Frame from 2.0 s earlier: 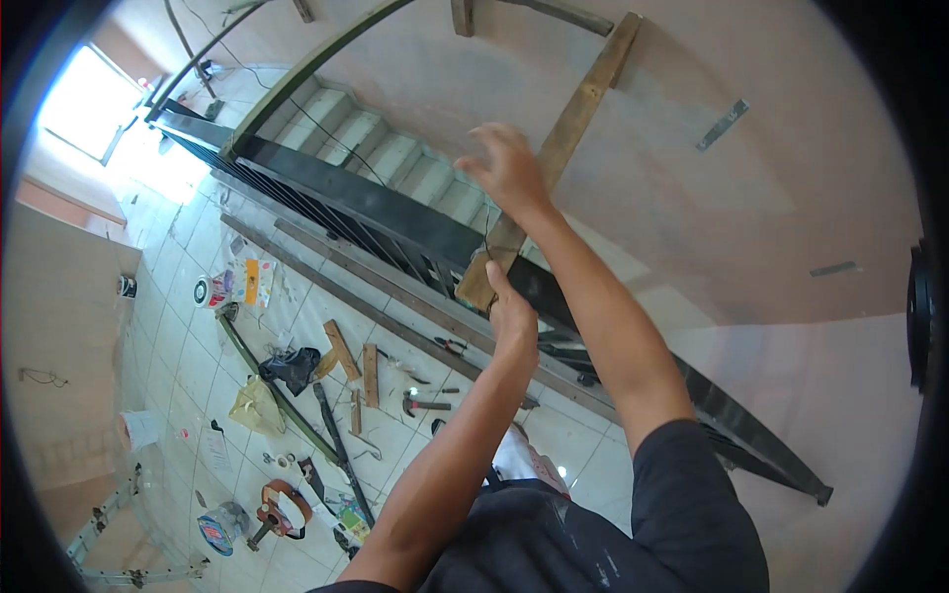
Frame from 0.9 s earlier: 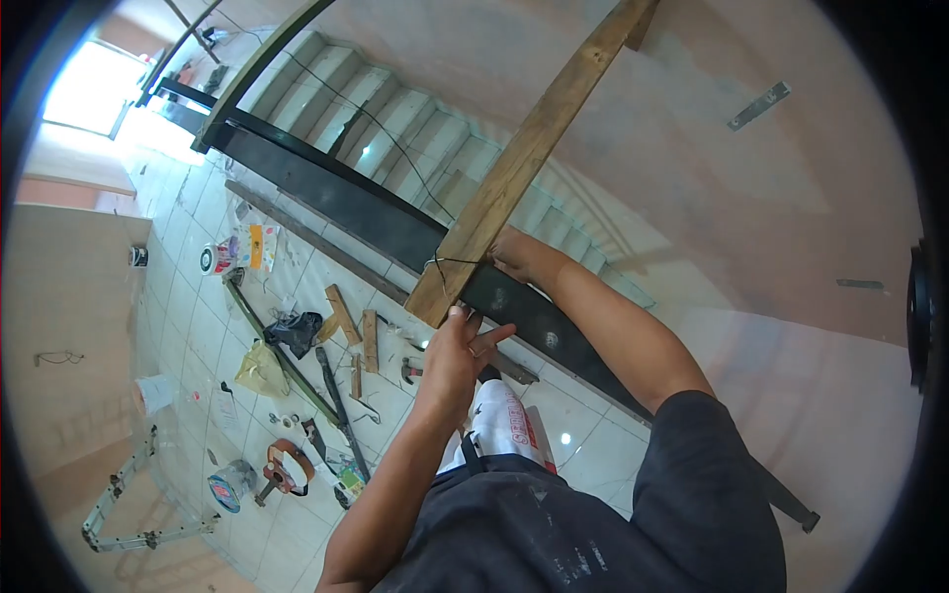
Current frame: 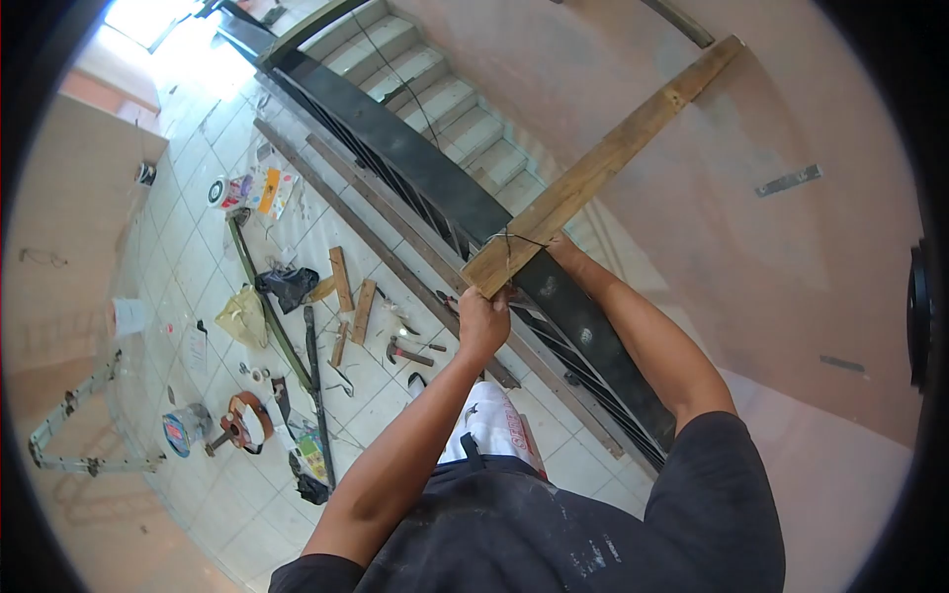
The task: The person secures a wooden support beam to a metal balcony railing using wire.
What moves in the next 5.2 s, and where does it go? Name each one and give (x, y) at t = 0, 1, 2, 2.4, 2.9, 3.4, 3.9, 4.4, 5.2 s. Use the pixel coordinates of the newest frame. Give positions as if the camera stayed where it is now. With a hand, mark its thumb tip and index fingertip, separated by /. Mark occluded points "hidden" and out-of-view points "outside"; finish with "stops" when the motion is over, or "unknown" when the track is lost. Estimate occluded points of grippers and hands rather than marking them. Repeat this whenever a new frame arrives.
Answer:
short bent metal wire: (509, 240) (508, 225) (510, 237) (509, 228) (513, 229) (514, 180) (509, 306) (475, 287) (548, 342)
left hand: (503, 286)/(507, 279) (467, 277)/(478, 275) (468, 277)/(481, 268) (470, 269)/(486, 254) (469, 260)/(484, 250) (443, 240)/(455, 229) (436, 171)/(447, 149) (402, 261)/(404, 241) (530, 360)/(524, 355)
right hand: (515, 235)/(507, 231) (530, 199)/(520, 194) (519, 198)/(520, 175) (546, 155)/(551, 128) (567, 348)/(558, 342) (431, 384)/(433, 376) (472, 355)/(485, 347) (501, 348)/(485, 332) (483, 384)/(490, 363)

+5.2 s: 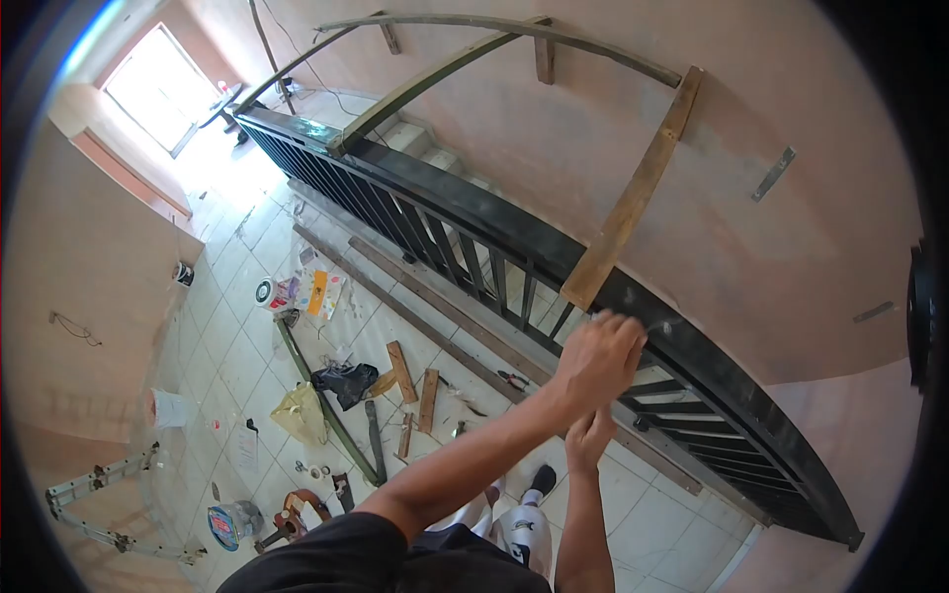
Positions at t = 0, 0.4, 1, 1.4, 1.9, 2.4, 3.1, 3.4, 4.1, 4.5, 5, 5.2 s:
short bent metal wire: (641, 338) (629, 337) (643, 354) (637, 347) (651, 345) (654, 341) (763, 381) (710, 441) (635, 503) (635, 503) hidden hidden
left hand: (638, 341)/(633, 339) (612, 358)/(614, 358) (628, 367)/(638, 377) (618, 359)/(628, 372) (623, 374)/(626, 364) (635, 338)/(635, 336) (450, 472)/(448, 476) (641, 459)/(644, 437) (587, 498)/(582, 502) (539, 509)/(539, 503) (636, 533)/(659, 508) (622, 525)/(623, 516)
right hand: (589, 403)/(590, 383) (586, 423)/(582, 409) (599, 439)/(588, 415) (638, 398)/(629, 384) (684, 328)/(671, 326) (728, 361)/(714, 362) (750, 483)/(743, 479) (769, 462)/(777, 457) (578, 557)/(575, 555) (614, 556)/(613, 555) (623, 590)/(621, 585) outside

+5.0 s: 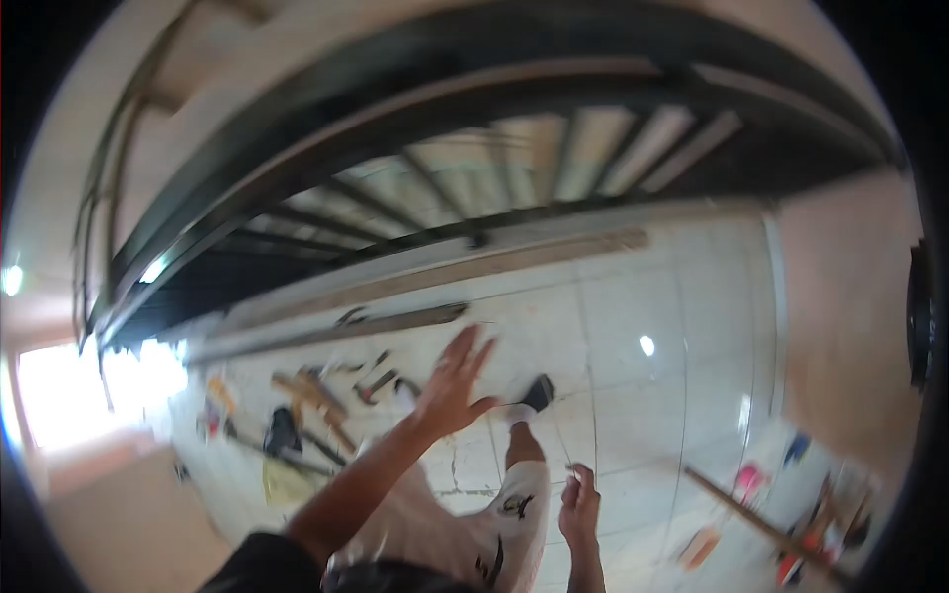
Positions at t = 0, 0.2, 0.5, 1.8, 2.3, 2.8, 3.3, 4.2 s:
long thin metal wire: (555, 425) (396, 503) (215, 469) (67, 389) (71, 283) (78, 358) (88, 315) (112, 391)
left hand: (493, 399)/(487, 344) (380, 428)/(377, 414) (207, 440)/(213, 436) (83, 452)/(84, 456) (64, 386)/(72, 382) (123, 421)/(125, 415) (100, 348)/(104, 342) (94, 405)/(93, 398)
right hand: (574, 476)/(568, 469) (540, 533)/(536, 531) (410, 553)/(412, 548) (76, 275)/(79, 275) (74, 176)/(77, 175) (60, 281)/(66, 282) (42, 318)/(46, 304) (104, 237)/(108, 235)

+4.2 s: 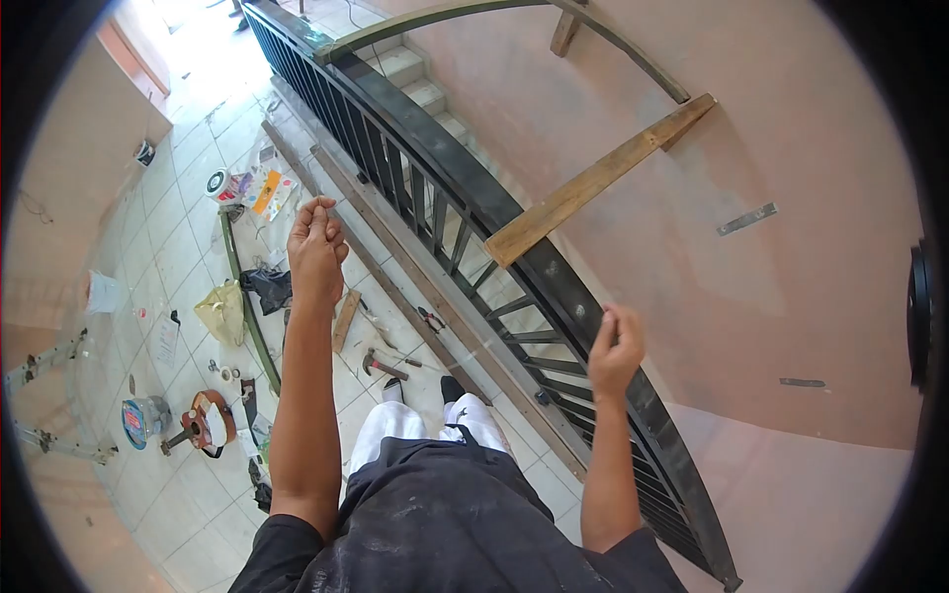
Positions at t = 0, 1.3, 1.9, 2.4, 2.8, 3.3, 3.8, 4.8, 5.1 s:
long thin metal wire: (467, 356) (600, 296) (619, 302) (613, 298) (618, 298) (651, 296) (625, 262) (536, 211) (500, 199)
left hand: (321, 205)/(331, 200) (471, 203)/(476, 206) (485, 216)/(482, 214) (477, 205)/(482, 201) (464, 200)/(475, 204) (473, 227)/(481, 233) (478, 229)/(485, 240) (506, 229)/(481, 226) (504, 229)/(487, 226)
right hand: (607, 315)/(602, 305) (663, 262)/(647, 264) (687, 277)/(666, 282) (687, 272)/(665, 280) (689, 273)/(668, 282) (725, 273)/(704, 277) (756, 190)/(730, 212) (479, 22)/(493, 93) (429, 40)/(439, 89)

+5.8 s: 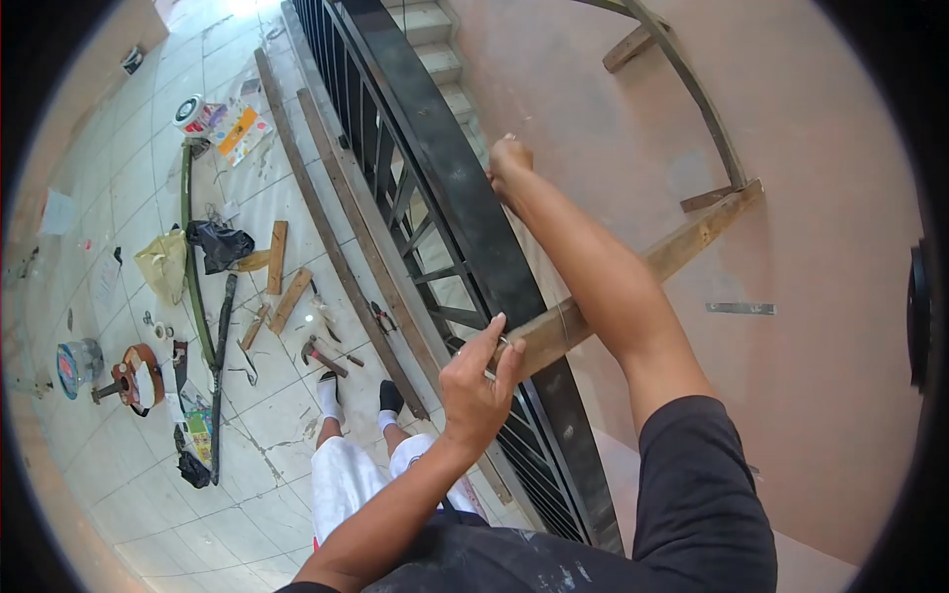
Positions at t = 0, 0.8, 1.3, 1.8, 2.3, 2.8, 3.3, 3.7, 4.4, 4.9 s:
long thin metal wire: (560, 314) (564, 319) (564, 325) (552, 315) (540, 301) (539, 300) (543, 303) (544, 301) (556, 304) (556, 306)
left hand: (520, 346)/(500, 321) (528, 352)/(506, 316) (525, 342)/(548, 295) (514, 330)/(544, 292) (518, 326)/(546, 291) stops
right hand: (509, 133)/(493, 146) (458, 204)/(450, 217) (471, 157)/(458, 171) (491, 420)/(481, 408) (500, 310)/(533, 293) (514, 306)/(529, 288) (523, 349)/(530, 333) (493, 353)/(510, 345) (493, 368)/(501, 361) (508, 369)/(513, 367)

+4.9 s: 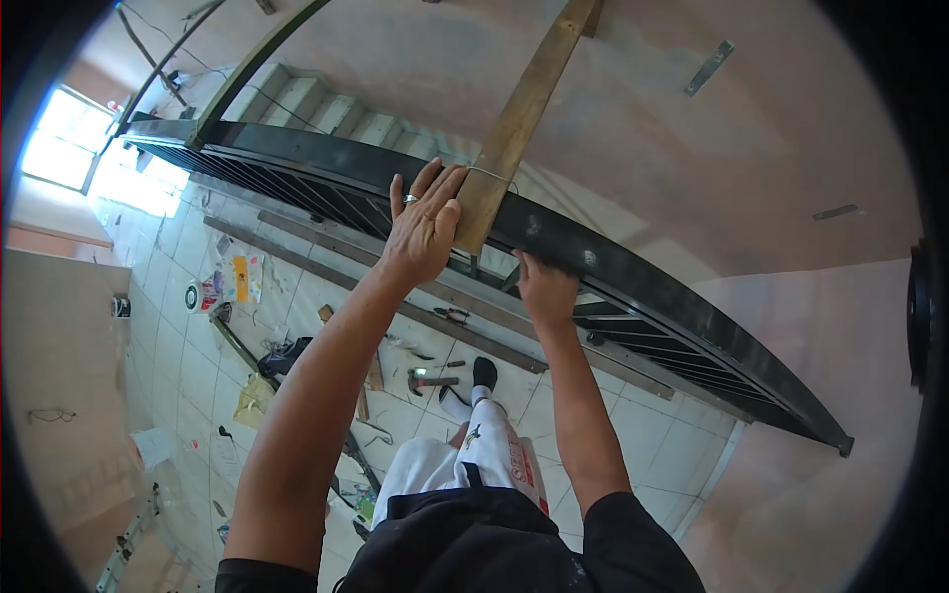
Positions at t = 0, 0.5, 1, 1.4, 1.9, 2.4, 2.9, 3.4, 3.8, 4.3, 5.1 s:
right hand: (515, 255)/(519, 250) (480, 294)/(480, 276) (455, 289)/(452, 272) (550, 231)/(548, 220) (523, 200)/(521, 205) (520, 207)/(522, 207) (518, 205)/(515, 202) (498, 189)/(525, 205) (496, 188)/(525, 202) (460, 253)/(456, 243) (464, 282)/(470, 276)

